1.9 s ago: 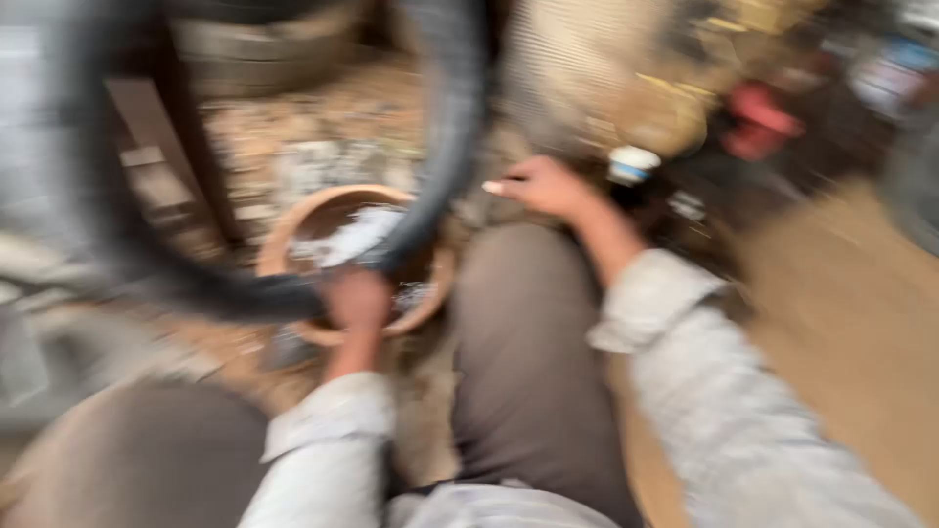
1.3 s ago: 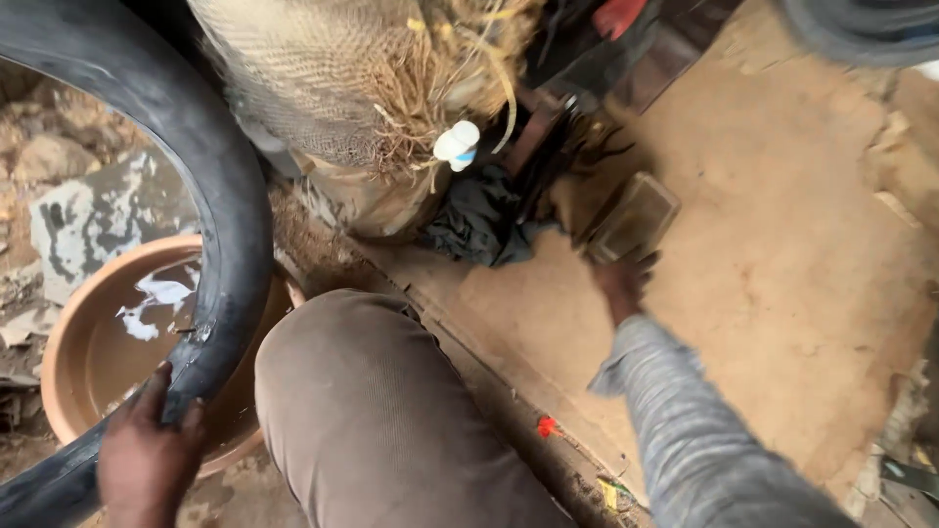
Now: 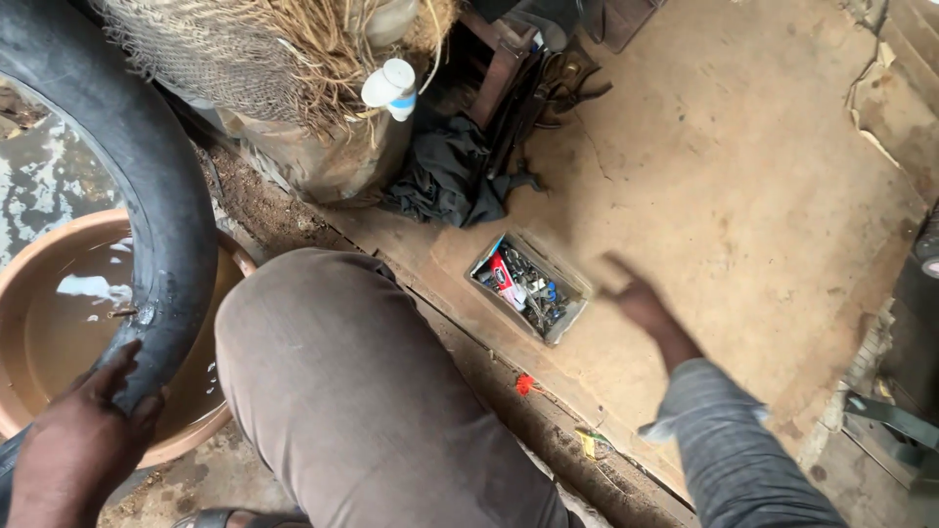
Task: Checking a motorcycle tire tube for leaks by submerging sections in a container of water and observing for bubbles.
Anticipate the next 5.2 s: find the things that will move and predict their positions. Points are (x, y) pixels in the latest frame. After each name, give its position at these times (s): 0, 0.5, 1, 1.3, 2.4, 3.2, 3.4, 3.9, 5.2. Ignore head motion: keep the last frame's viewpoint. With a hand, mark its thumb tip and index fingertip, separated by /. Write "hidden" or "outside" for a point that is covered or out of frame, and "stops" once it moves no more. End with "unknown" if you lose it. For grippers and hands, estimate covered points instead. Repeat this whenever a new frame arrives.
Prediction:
inflated black inner tube: (166, 312) (166, 329) (179, 340) (201, 335) (186, 361) (187, 370) (195, 362) (187, 347) (183, 359)
thin metal valve tool: hidden hidden hidden (602, 252) (300, 349) (55, 358) (70, 351) (263, 336) (169, 350)
left hand: (161, 398)/(131, 343) (152, 425)/(121, 372) (141, 409)/(138, 393) (159, 424)/(152, 377) (157, 403)/(171, 379) (197, 407)/(167, 363) (201, 400)/(176, 373) (186, 407)/(188, 396) (156, 391)/(166, 383)
right hand: (595, 295)/(608, 256) (551, 300)/(553, 300) (587, 266)/(595, 265) (595, 259)/(607, 247) (309, 342)/(317, 334) (94, 357)/(101, 370) (102, 352)/(110, 365) (237, 282)/(248, 308) (87, 301)/(120, 333)

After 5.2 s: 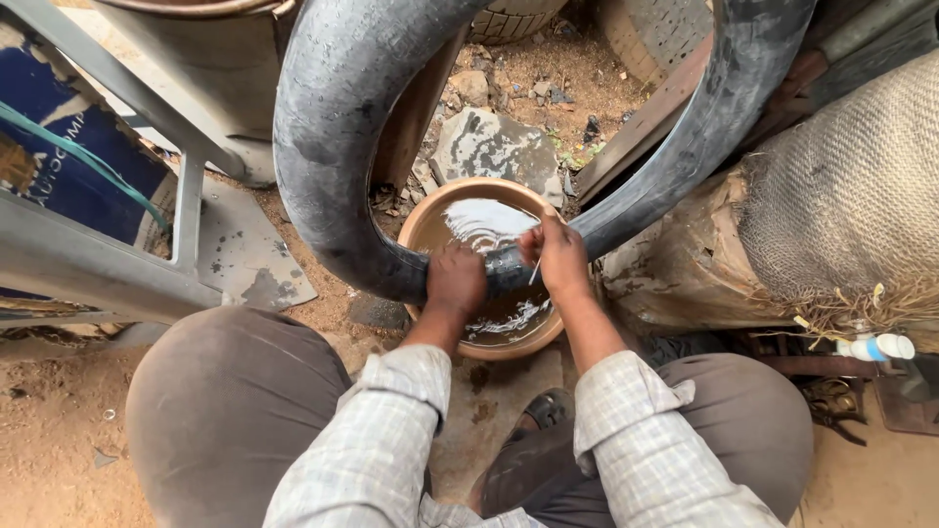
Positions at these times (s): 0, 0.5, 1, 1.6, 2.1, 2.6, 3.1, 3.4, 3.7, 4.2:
inflated black inner tube: (502, 270) (485, 272) stops
thin metal valve tool: (536, 270) (521, 249) (509, 253) (509, 252) (515, 265) (506, 275) (501, 276) (520, 264) (509, 249) (498, 215)
left hand: (473, 268)/(475, 268) (456, 284)/(458, 246) (455, 291)/(459, 250) (459, 294)/(458, 252) (459, 287)/(457, 248) stops
right hand: (548, 210)/(527, 235) (501, 252)/(497, 252) (496, 257)/(502, 258) (497, 257)/(499, 264) (496, 264)/(498, 260) (487, 269)/(487, 261) (484, 273)/(485, 262) (495, 261)/(498, 254) (498, 251)/(500, 255) (487, 241)/(498, 246)

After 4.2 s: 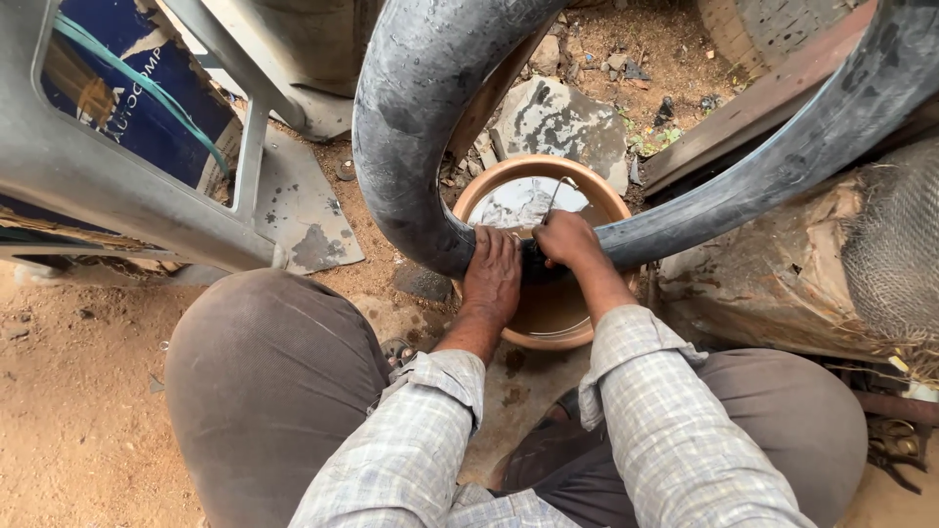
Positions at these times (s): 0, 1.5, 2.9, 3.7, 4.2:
thin metal valve tool: (555, 201) (545, 197) (562, 199) (563, 241) (574, 252)
right hand: (539, 228)/(549, 234) (537, 228)/(544, 224) (543, 224)/(546, 226) (552, 239)/(552, 241) (549, 246)/(553, 248)

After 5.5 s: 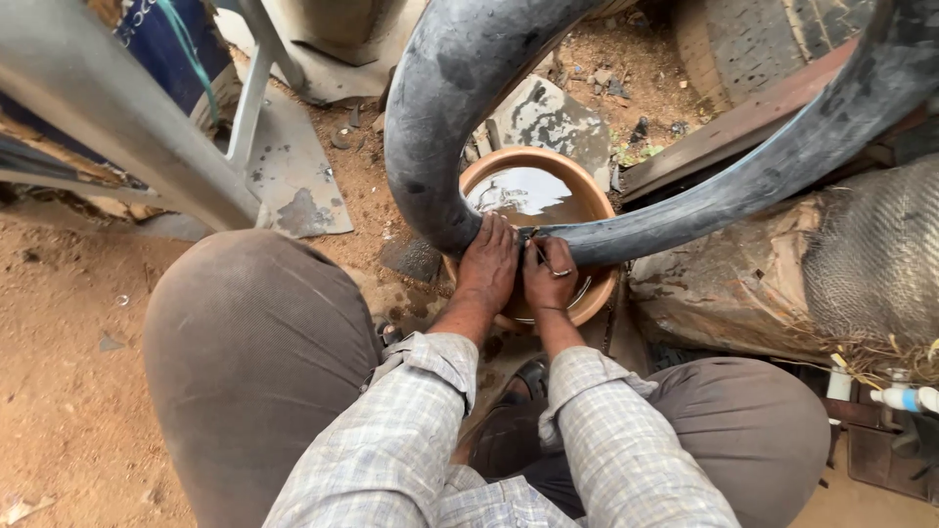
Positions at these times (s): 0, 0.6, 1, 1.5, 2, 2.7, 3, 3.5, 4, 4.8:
inflated black inner tube: (524, 246) (525, 244) (525, 246) (526, 244) (544, 246) (539, 237) (541, 237) (545, 231) (539, 238) (537, 226)
thin metal valve tool: (547, 261) (546, 262) (543, 264) (547, 266) (618, 281) (568, 273) (571, 248) (577, 204) (551, 230) hidden
left hand: (508, 265)/(513, 223) (512, 260)/(514, 224) (510, 264)/(512, 225) (508, 262)/(512, 224) (509, 260)/(515, 224) (504, 258)/(505, 228) (503, 267)/(515, 241) (506, 257)/(510, 229) (507, 259)/(514, 225) (505, 270)/(514, 243)
right hand: (532, 243)/(538, 240) (529, 245)/(536, 243) (529, 244)/(534, 242) (530, 245)/(536, 244) (590, 250)/(583, 253) (578, 246)/(567, 248) (580, 220)/(563, 211) (606, 197)/(593, 206) (571, 209)/(567, 216) (552, 217)/(559, 203)

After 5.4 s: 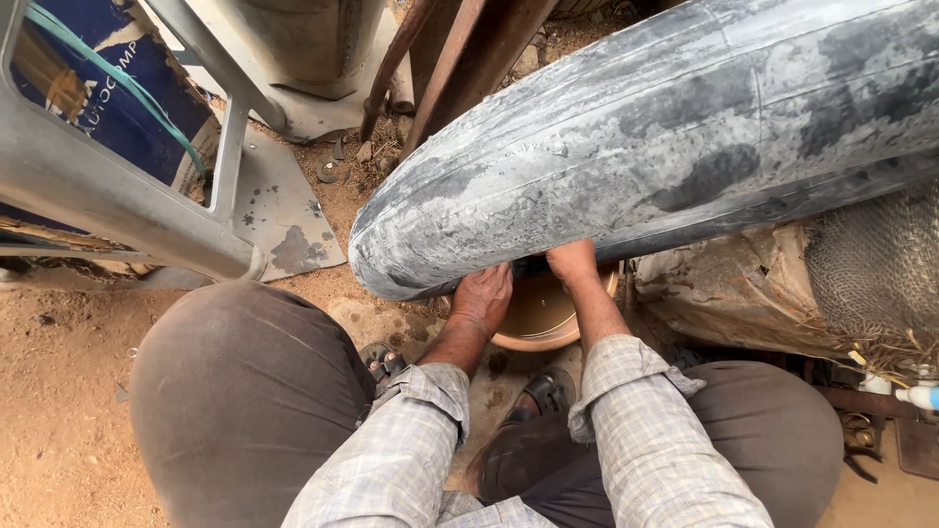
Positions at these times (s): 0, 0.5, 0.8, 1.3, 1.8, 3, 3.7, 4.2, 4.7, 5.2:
inflated black inner tube: (528, 239) (525, 241) (525, 242) (522, 239) (517, 233) (514, 241) (521, 253) (520, 262) stops
thin metal valve tool: hidden hidden hidden hidden hidden hidden (532, 240) (554, 236) (557, 243) (554, 247)
left hand: (499, 288)/(504, 260) (497, 285)/(504, 258) (498, 286)/(503, 261) (498, 287)/(506, 258) (502, 284)/(505, 261) (496, 283)/(500, 255) (495, 281)/(493, 250) (496, 281)/(493, 250) (492, 284)/(494, 245) (490, 283)/(494, 242)
right hand: (541, 232)/(545, 219) (537, 229)/(544, 215) (536, 235)/(538, 218) (523, 236)/(527, 219) (530, 229)/(525, 218) (524, 234)/(525, 216) (529, 232)/(538, 233) (535, 243)/(533, 243) (532, 251)/(534, 247) (529, 253)/(531, 251)

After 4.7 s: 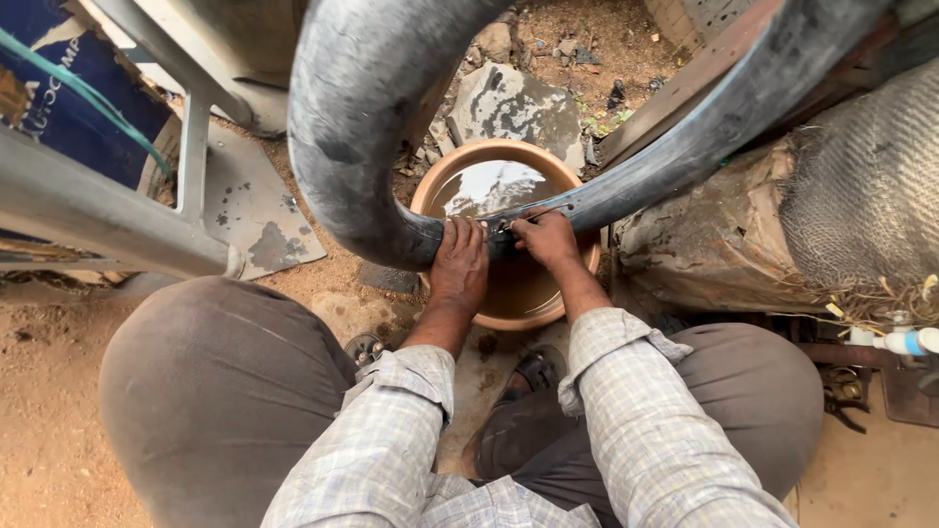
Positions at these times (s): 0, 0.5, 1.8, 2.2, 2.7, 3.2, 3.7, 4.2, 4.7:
inflated black inner tube: (502, 235) (499, 235) (494, 227) (498, 230) (502, 228) (508, 234) (511, 230) (523, 232) (529, 225)
thin metal valve tool: (540, 214) (537, 218) (519, 246) (532, 212) (544, 196) (526, 285) (525, 208) (670, 213) hidden
left hand: (476, 259)/(476, 220) (475, 258)/(476, 217) (479, 249)/(479, 214) (478, 253)/(476, 214) (473, 252)/(472, 213) (464, 255)/(464, 214) (476, 264)/(493, 229) (481, 262)/(494, 226) (477, 238)/(488, 217)
right hand: (515, 223)/(517, 220) (512, 225)/(514, 224) (495, 235)/(498, 227) (512, 214)/(515, 212) (537, 195)/(525, 202) (537, 254)/(529, 259) (545, 188)/(529, 198) (679, 237)/(687, 249) (674, 437)/(670, 427)

